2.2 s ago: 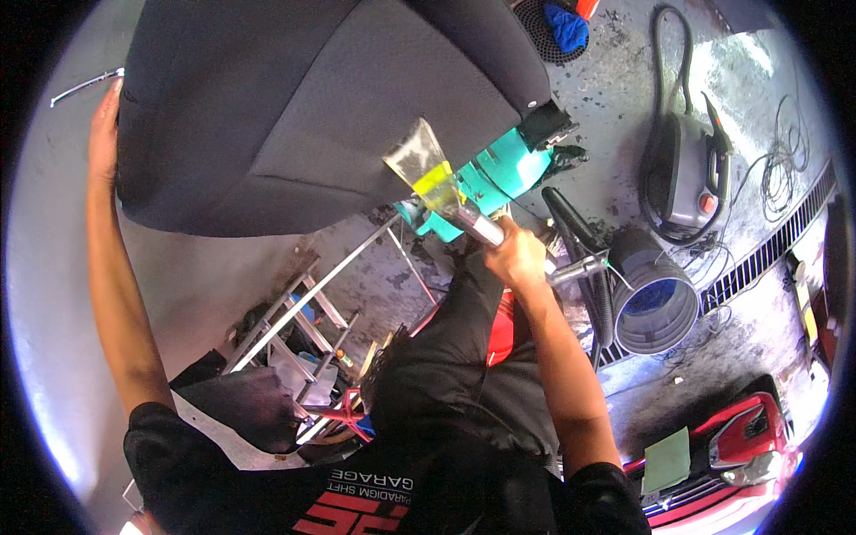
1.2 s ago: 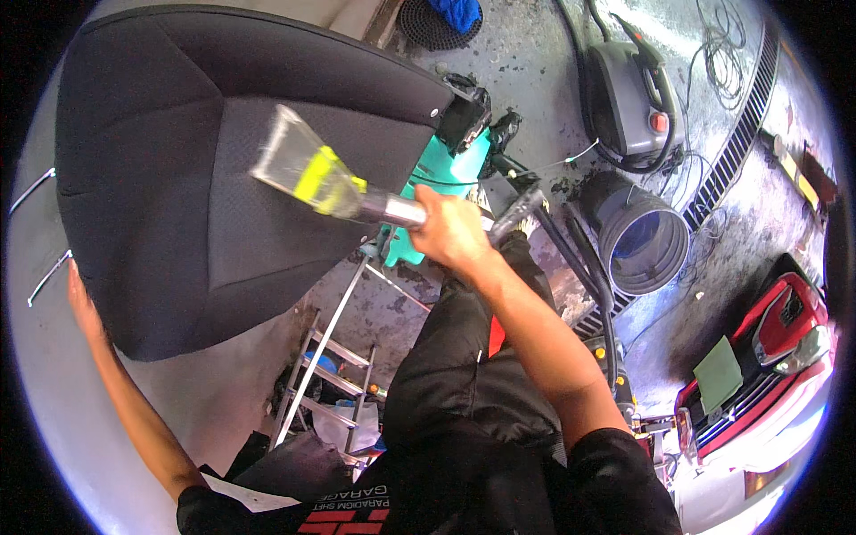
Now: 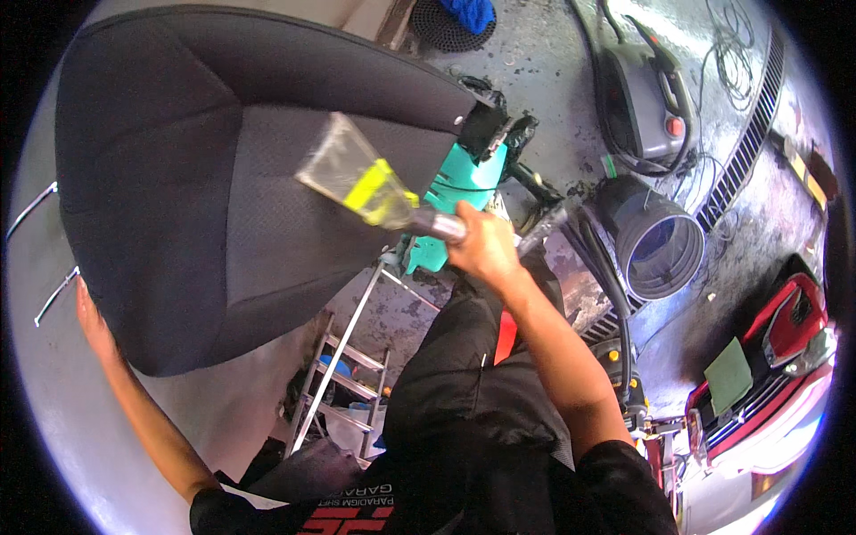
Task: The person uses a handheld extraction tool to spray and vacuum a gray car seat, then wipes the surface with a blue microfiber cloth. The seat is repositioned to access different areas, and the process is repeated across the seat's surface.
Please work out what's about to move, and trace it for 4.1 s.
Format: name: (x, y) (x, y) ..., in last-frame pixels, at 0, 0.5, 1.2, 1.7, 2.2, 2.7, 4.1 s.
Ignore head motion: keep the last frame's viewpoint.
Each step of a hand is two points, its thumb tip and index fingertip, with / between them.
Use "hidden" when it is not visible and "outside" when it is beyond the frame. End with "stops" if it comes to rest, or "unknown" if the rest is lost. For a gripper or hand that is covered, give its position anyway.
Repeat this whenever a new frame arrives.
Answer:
gray car seat backrest: (241, 181) (240, 177) (240, 175) (253, 171) (247, 163) (250, 170) (249, 219)
extraction wand with clear nozzle: (408, 211) (467, 206) (493, 218) (352, 187) (543, 151) outside (517, 46)
left hand: (87, 288)/(85, 268) (87, 287)/(86, 265) (86, 283)/(87, 264) (92, 270)/(96, 255) (103, 264)/(111, 239) (108, 279)/(114, 260) (131, 358)/(129, 342)
right hand: (449, 236)/(458, 217) (491, 226)/(497, 210) (525, 251)/(529, 240) (415, 237)/(421, 209) (586, 233)/(584, 195) (533, 28)/(537, 22) (587, 51)/(574, 43)

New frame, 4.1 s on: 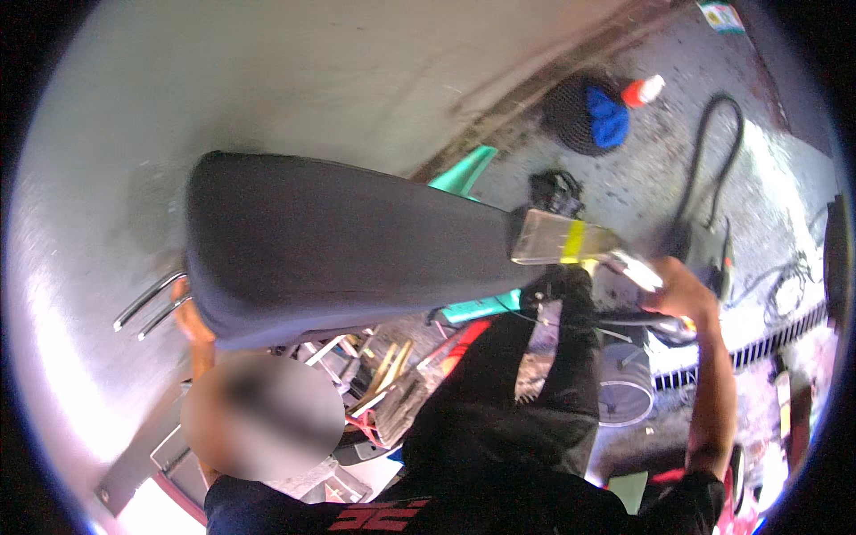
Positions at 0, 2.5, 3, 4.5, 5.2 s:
gray car seat backrest: (334, 247) (393, 254) (402, 304) stops
extraction wand with clear nozzle: (605, 249) (575, 335) (545, 284) (504, 324) (504, 324)
dark blue microfiber cloth: hidden (484, 352) (484, 352) (468, 394) (478, 349)
left hand: (184, 293)/(184, 278) (296, 301)/(285, 289) (501, 381)/(492, 373) (461, 402)/(467, 388) (453, 380)/(437, 367)
right hand: (644, 295)/(643, 279) (549, 381)/(559, 386) (533, 321)/(545, 316) (456, 396)/(458, 389) (445, 367)/(451, 348)

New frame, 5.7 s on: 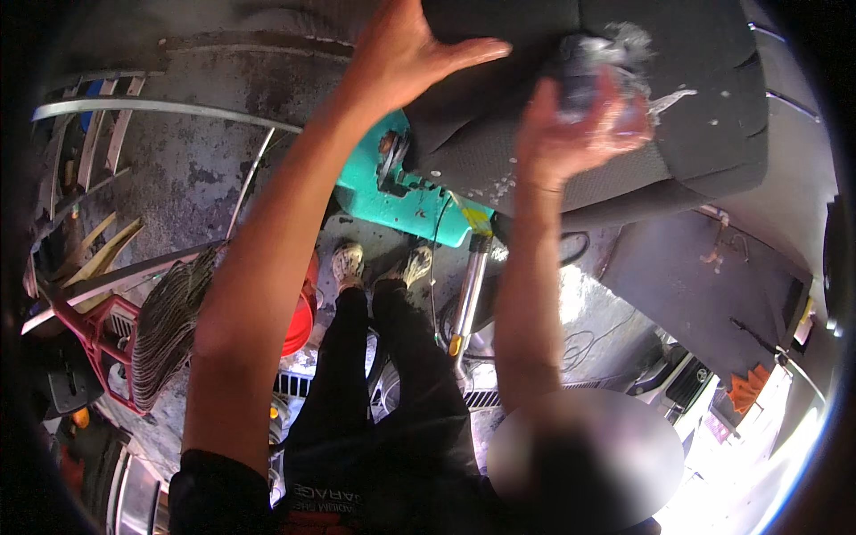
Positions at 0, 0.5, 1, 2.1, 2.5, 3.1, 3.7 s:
gray car seat backrest: (602, 114) (585, 132) (555, 132) (558, 150) (561, 144) (561, 153) (577, 142)
dark blue microfiber cloth: (595, 74) (553, 94) (606, 121) (464, 219) (608, 180) (484, 225) (338, 296)
left hand: (488, 40)/outside (495, 46)/outside (495, 39)/outside (473, 13)/outside (510, 35)/outside (514, 33)/outside (324, 289)/(323, 257)
right hand: (536, 90)/(588, 78) (515, 120)/(541, 97) (590, 130)/(624, 126) (500, 214)/(502, 217) (642, 173)/(650, 173) (512, 222)/(511, 217) (453, 279)/(460, 257)

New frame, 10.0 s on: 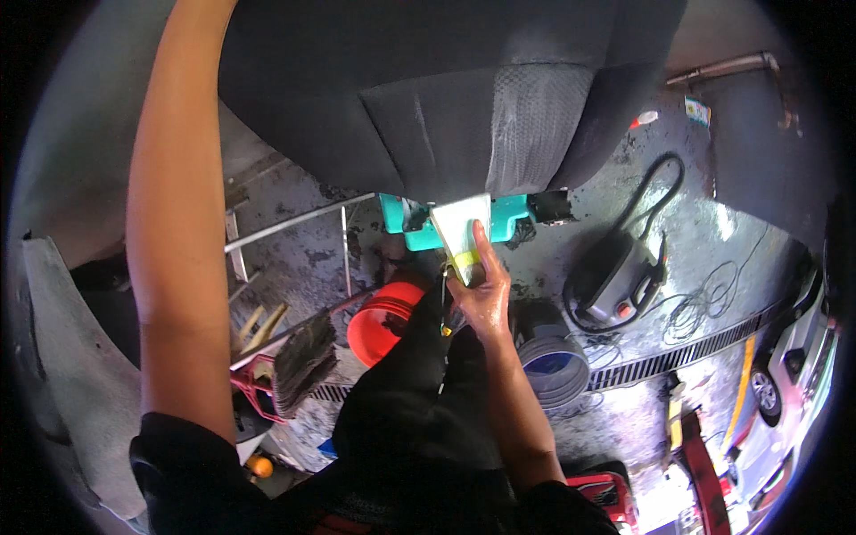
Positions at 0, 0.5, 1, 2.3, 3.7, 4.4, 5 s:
gray car seat backrest: (448, 87) (431, 94) (440, 54) (421, 78) (444, 48) (393, 43) (435, 43)
extraction wand with clear nozzle: (465, 261) (425, 195) (473, 222) (487, 242) (527, 119) (510, 219) (519, 178)
right hand: (454, 269)/(475, 213) (408, 220)/(411, 162) (452, 244)/(475, 183) (471, 265)/(486, 209) (498, 151)/(525, 77) (499, 235)/(511, 193) (494, 208)/(538, 142)

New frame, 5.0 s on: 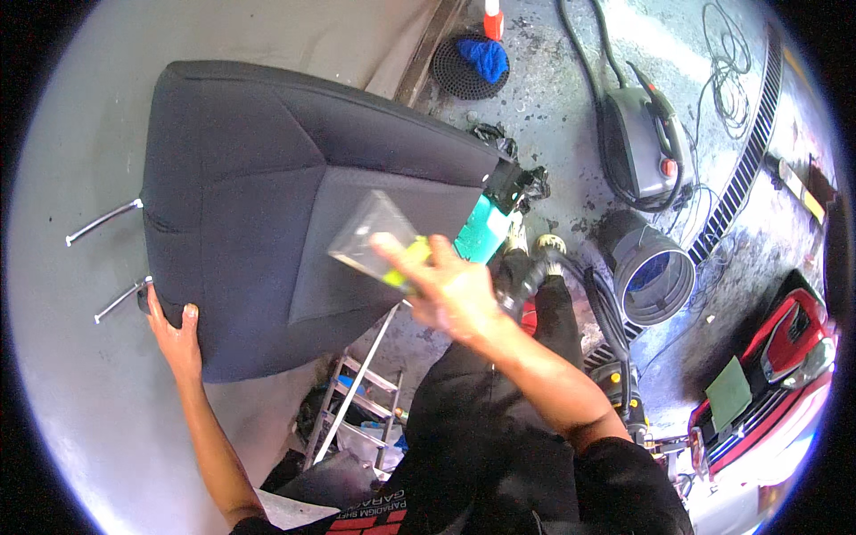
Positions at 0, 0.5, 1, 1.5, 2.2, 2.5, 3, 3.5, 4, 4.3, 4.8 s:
gray car seat backrest: (294, 214) (281, 223) (269, 224) (271, 218) (279, 225) (271, 219) (277, 215) (276, 216) (280, 214) stops
extraction wand with clear nozzle: (408, 263) (463, 227) (488, 230) (487, 231) (481, 245) (471, 248) (461, 263) (449, 308) (421, 245) (471, 261) (388, 219)
dark blue microfiber cloth: (144, 301) (133, 310) (125, 308) (125, 300) (123, 296) (124, 292) (121, 295) (124, 285) (127, 287) stops
left hand: (189, 303)/(149, 284) (168, 318)/(136, 303) (156, 316)/(128, 305) (153, 308)/(129, 293) (149, 298)/(127, 284) (148, 294)/(126, 278) (143, 295)/(126, 280) (150, 289)/(130, 273) (157, 291)/(133, 276) (158, 292)/(132, 278) (162, 288)/(137, 270)
right hand: (422, 289)/(382, 240) (470, 245)/(443, 205) (485, 244)/(481, 207) (488, 249)/(498, 215) (486, 250)/(486, 228) (478, 257)/(479, 242) (467, 274)/(469, 259) (454, 312)/(454, 274) (426, 268)/(409, 219) (476, 267)/(470, 233) (400, 243)/(371, 191)

